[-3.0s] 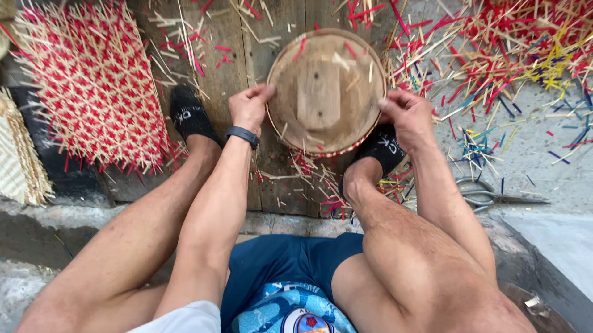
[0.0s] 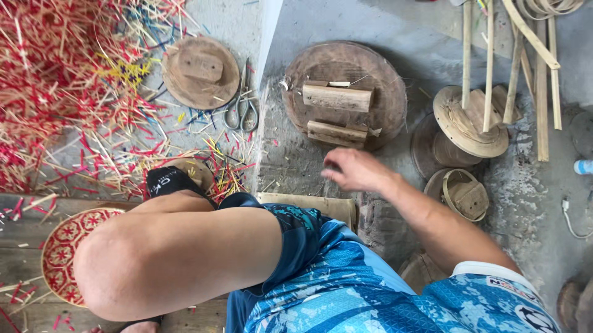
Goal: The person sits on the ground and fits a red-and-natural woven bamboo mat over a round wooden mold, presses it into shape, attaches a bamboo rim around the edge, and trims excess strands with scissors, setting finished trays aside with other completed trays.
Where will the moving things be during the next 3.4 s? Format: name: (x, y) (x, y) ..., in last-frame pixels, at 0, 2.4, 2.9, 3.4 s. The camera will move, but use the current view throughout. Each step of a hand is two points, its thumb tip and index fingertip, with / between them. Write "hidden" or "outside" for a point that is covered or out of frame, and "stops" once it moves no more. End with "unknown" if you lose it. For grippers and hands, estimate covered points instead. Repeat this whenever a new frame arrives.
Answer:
bamboo rim strip: hidden (1, 291) (96, 245) (152, 218)
left hand: (77, 309)/(69, 309) outside unknown

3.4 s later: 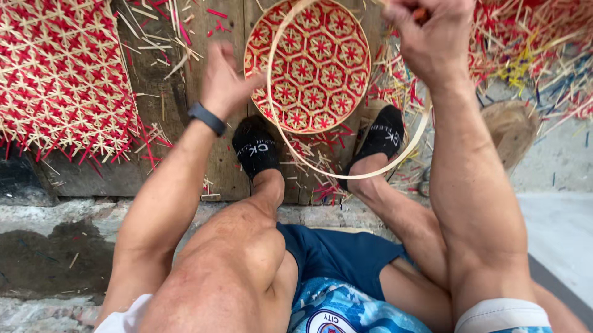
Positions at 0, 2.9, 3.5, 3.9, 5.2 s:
round red woven bamboo tray: (308, 65) hidden (296, 49) stops
bamboo rim strip: (347, 177) hidden (297, 113) (289, 113) (298, 112)

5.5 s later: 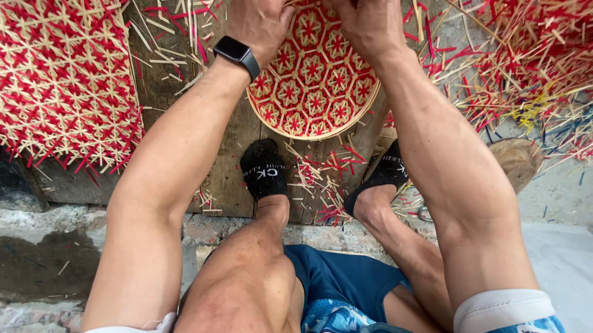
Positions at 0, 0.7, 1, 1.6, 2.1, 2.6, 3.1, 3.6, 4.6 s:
bamboo rim strip: (313, 139) (317, 148) (297, 202) (288, 205) (288, 209) (322, 160) (316, 144) (316, 144) (311, 140)
small orange clamp: hidden (317, 72) (317, 72) (317, 72) (317, 72) (317, 72) (317, 72) (336, 41) hidden

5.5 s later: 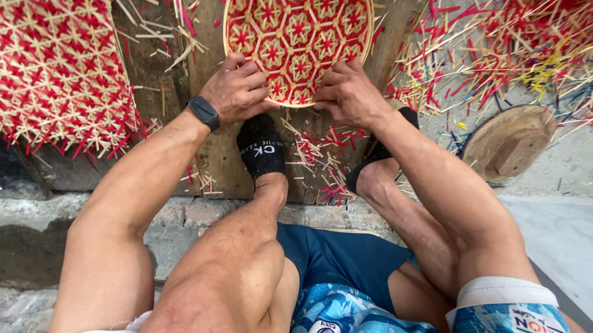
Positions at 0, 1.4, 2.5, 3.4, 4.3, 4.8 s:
round red woven bamboo tray: (298, 39) (300, 40) (301, 25) (299, 26) (303, 30) (306, 31)
left hand: (275, 106)/(261, 95) (275, 98)/(268, 89) (274, 100)/(264, 81) (282, 105)/(268, 91) (284, 107)/(274, 93) (284, 106)/(276, 89)
right hand: (320, 110)/(317, 101) (317, 108)/(316, 97) (333, 100)/(325, 91) outside outside (340, 66)/(351, 49)

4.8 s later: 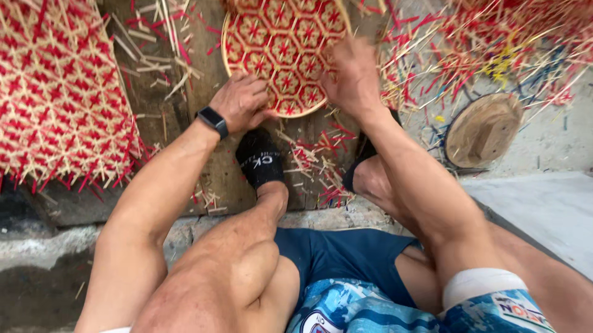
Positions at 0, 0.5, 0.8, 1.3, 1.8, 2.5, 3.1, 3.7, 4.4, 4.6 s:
round red woven bamboo tray: (286, 49) (287, 60) (288, 64) (285, 63) (281, 67) (280, 72) (281, 71) (277, 56) (279, 50) (277, 46)
bamboo rim strip: (292, 116) (284, 115) (282, 116) (287, 113) (279, 112) (279, 111) (278, 112) (272, 110) (283, 107) (284, 107)
left hand: (274, 117)/(265, 103) (273, 115)/(262, 105) (269, 121)/(260, 105) (262, 111)/(261, 105) (270, 112)/(269, 107) (270, 111)/(269, 106) (266, 115)/(264, 102) (244, 91)/(235, 97) (268, 98)/(261, 117) (266, 94)/(260, 110)
right hand: (320, 76)/(328, 60) (296, 117)/(296, 112) (298, 117)/(300, 106) (313, 113)/(306, 104) (290, 115)/(285, 107) (288, 113)/(287, 107) (290, 115)/(302, 101) (284, 117)/(302, 102) (313, 94)/(324, 100) (311, 92)/(322, 99)

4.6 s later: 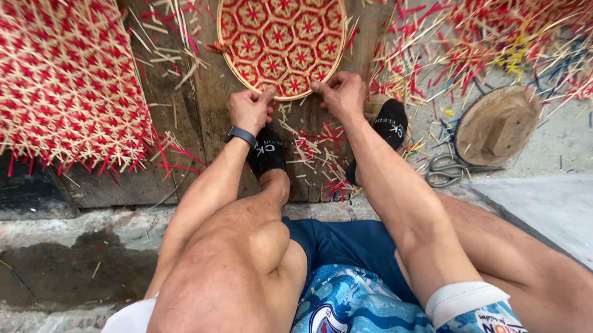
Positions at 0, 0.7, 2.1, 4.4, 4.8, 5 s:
round red woven bamboo tray: (282, 39) (280, 33) (265, 38) (252, 31) (295, 18) (298, 22)
bamboo rim strip: (289, 99) (299, 100) (284, 104) (211, 92) (288, 95) (301, 100)
small white glue bottle with red cap: hidden hidden hidden hidden outside (445, 113)
left hand: (271, 87)/(266, 102) (289, 100)/(285, 58) (285, 107)/(265, 57) (258, 95)/(241, 71) (268, 16)/outside (272, 17)/outside
right hand: (315, 83)/(327, 91) (322, 76)/(333, 81) (322, 44)/(332, 50) unknown

